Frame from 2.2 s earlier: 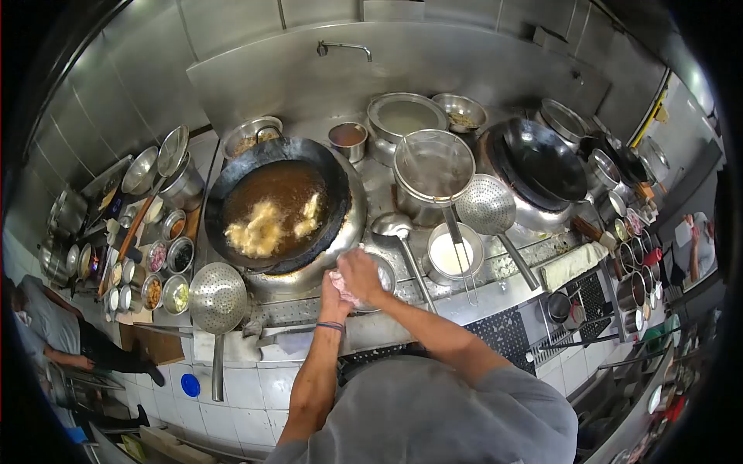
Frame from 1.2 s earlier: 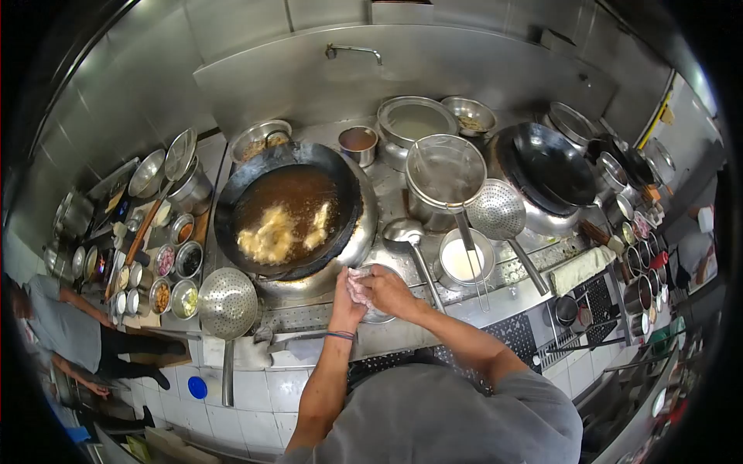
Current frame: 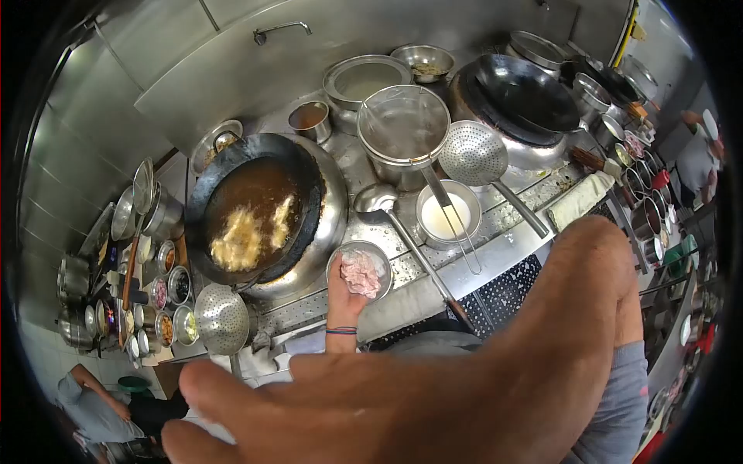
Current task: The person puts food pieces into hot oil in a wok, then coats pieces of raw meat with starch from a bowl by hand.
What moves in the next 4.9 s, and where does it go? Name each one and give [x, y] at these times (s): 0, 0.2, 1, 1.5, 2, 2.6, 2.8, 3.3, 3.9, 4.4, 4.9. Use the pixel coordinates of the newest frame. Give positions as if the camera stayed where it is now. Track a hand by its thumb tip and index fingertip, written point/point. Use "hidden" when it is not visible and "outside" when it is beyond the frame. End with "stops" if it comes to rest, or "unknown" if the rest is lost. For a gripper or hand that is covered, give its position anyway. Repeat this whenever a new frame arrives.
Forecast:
clump of starch-coated raw meat: [361, 274] [355, 272] [338, 269] [359, 255] [363, 270] [364, 251] [354, 253] [354, 253] [347, 259] [325, 263] [318, 263]
left hand: [337, 252]/[354, 247] [329, 251]/[353, 242] [332, 250]/[345, 247] [368, 247]/[354, 237] [378, 283]/[366, 247] [370, 253]/[356, 241] [338, 244]/[346, 241] [314, 254]/[345, 243] [334, 252]/[341, 243] [318, 242]/[327, 240] [320, 243]/[329, 243]
right hand: outside/[219, 431] [354, 299]/[308, 254] [340, 275]/[331, 255] [369, 241]/[350, 242] [369, 244]/[354, 247] [370, 235]/[355, 241] [364, 233]/[348, 235] [353, 253]/[352, 242] [343, 261]/[339, 244] [318, 255]/[319, 246] [302, 286]/[305, 246]

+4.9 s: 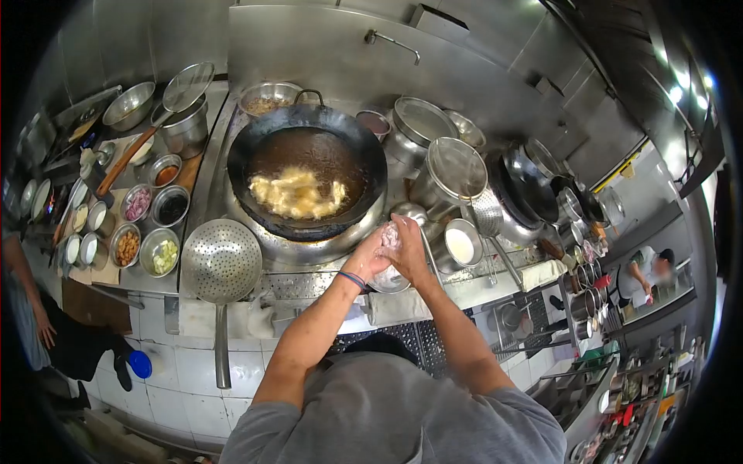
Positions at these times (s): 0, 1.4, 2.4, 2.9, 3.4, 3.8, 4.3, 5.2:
clump of starch-coated raw meat: [390, 237] [384, 252] [381, 264] [387, 261] [394, 265] [380, 261] [380, 269] [359, 290]
left hand: [390, 223]/[400, 225] [369, 231]/[381, 228] [371, 246]/[381, 250] [386, 242]/[390, 246] [395, 240]/[397, 245] [380, 242]/[382, 243] [378, 251]/[381, 252] [343, 269]/[354, 273]
right hand: [377, 250]/[395, 217] [393, 248]/[387, 231] [393, 248]/[385, 247] [406, 243]/[398, 235] [401, 248]/[398, 242] [405, 235]/[399, 232] [407, 237]/[402, 234] [382, 163]/[375, 153]

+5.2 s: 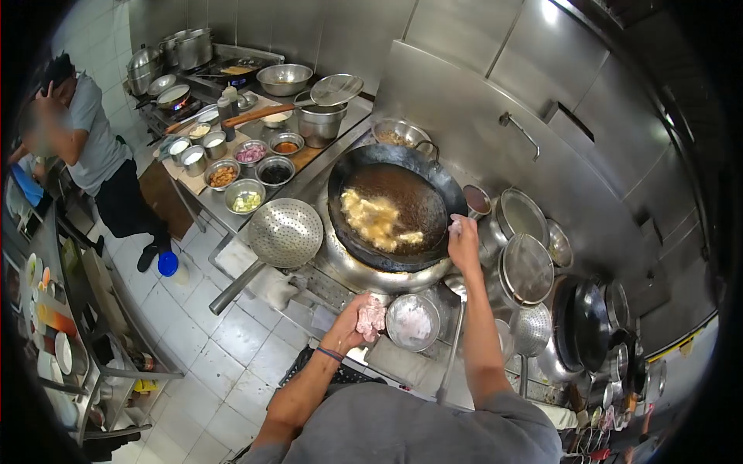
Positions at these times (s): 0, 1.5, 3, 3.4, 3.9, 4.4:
clump of starch-coated raw meat: [370, 318] [410, 308] [423, 313] [423, 313] [394, 299] [385, 298]
left hand: [369, 294]/[375, 302] [414, 297]/[419, 300] [430, 313]/[431, 304] [422, 298]/[425, 297] [398, 293]/[402, 290] [391, 292]/[395, 291]
right hand: [454, 228]/[452, 217] [438, 303]/[437, 293] [440, 303]/[424, 304] [444, 307]/[439, 309] [458, 308]/[447, 304] [442, 313]/[438, 308]

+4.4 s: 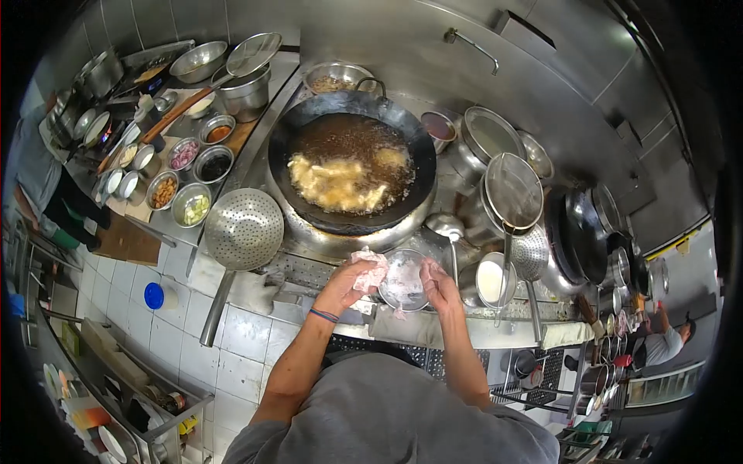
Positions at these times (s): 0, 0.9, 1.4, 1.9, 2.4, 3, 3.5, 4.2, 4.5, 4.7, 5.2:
clump of starch-coated raw meat: [369, 271] [339, 289] [311, 289] [312, 285] [345, 275] [332, 321] [309, 351] [278, 306] [281, 300] [289, 300] [283, 303]
left hand: [374, 263]/[378, 260] [345, 283]/[346, 276] [308, 270]/[314, 270] [306, 263]/[317, 268] [347, 252]/[353, 261] [332, 296]/[341, 304] [303, 327]/[315, 331] [272, 281]/[284, 290] [274, 277]/[286, 283] [280, 277]/[292, 283] [273, 280]/[287, 286]
right hand: [434, 263]/[429, 259] [420, 124]/[412, 135] [408, 301]/[410, 296] [403, 312]/[405, 308] [402, 352]/[399, 350] [406, 356]/[400, 355] [354, 335]/[350, 338] [376, 337]/[376, 335] [398, 337]/[400, 333] [391, 315]/[390, 311] [424, 314]/[424, 310]

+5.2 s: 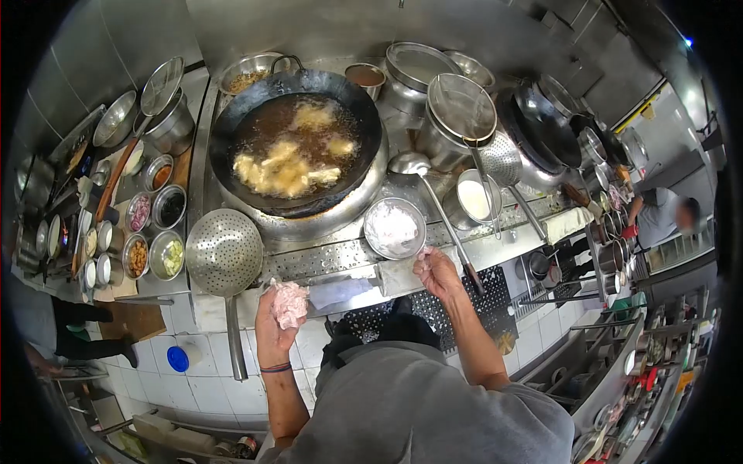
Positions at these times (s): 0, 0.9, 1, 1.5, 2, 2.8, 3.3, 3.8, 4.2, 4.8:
clump of starch-coated raw meat: [289, 304] [371, 278] [358, 280] [330, 290] [382, 240] [398, 231] [384, 236] [367, 245] [348, 257] [359, 243]
left hand: [270, 286]/[285, 286] [350, 262]/[364, 260] [337, 264]/[350, 262] [311, 278]/[322, 271] [372, 224]/[378, 220] [407, 229]/[404, 221] [382, 234]/[381, 224] [364, 237]/[367, 227] [319, 248]/[343, 232] [348, 226]/[357, 223]
right hand: [425, 255]/[423, 250] [421, 226]/[424, 243] [419, 221]/[422, 242] [359, 127]/[348, 121] [393, 207]/[374, 221] [411, 215]/[404, 212] [415, 222]/[406, 212] [410, 211]/[409, 216] [367, 126]/[367, 127] [374, 208]/[360, 191]

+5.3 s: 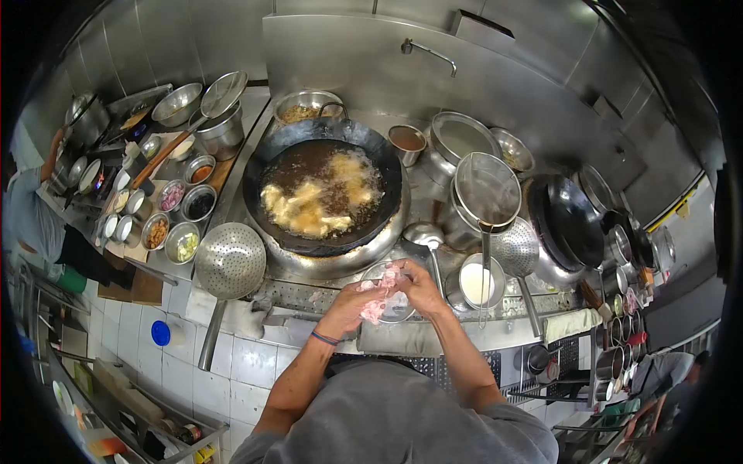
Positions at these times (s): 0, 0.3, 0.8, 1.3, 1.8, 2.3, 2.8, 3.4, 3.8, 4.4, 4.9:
clump of starch-coated raw meat: [376, 298] [365, 297] [325, 297] [295, 299] [317, 296] [322, 292] [308, 297] [284, 306] [279, 306] [362, 291] [361, 287]
left hand: [380, 288]/[386, 287] [366, 287]/[368, 284] [328, 285]/[330, 281] [302, 290]/[304, 286] [318, 292]/[321, 279] [323, 284]/[328, 278] [312, 275]/[319, 280] [273, 290]/[286, 290] [268, 293]/[285, 288] [353, 274]/[362, 278] [359, 285]/[359, 279]
right hand: [392, 279]/[385, 269] [379, 286]/[375, 273] [381, 267]/[379, 266] [362, 197]/[361, 187] [339, 268]/[324, 279] [346, 287]/[344, 279] [354, 273]/[347, 272] [358, 165]/[364, 187] [375, 169]/[375, 163] [375, 278]/[369, 274] [377, 272]/[370, 270]

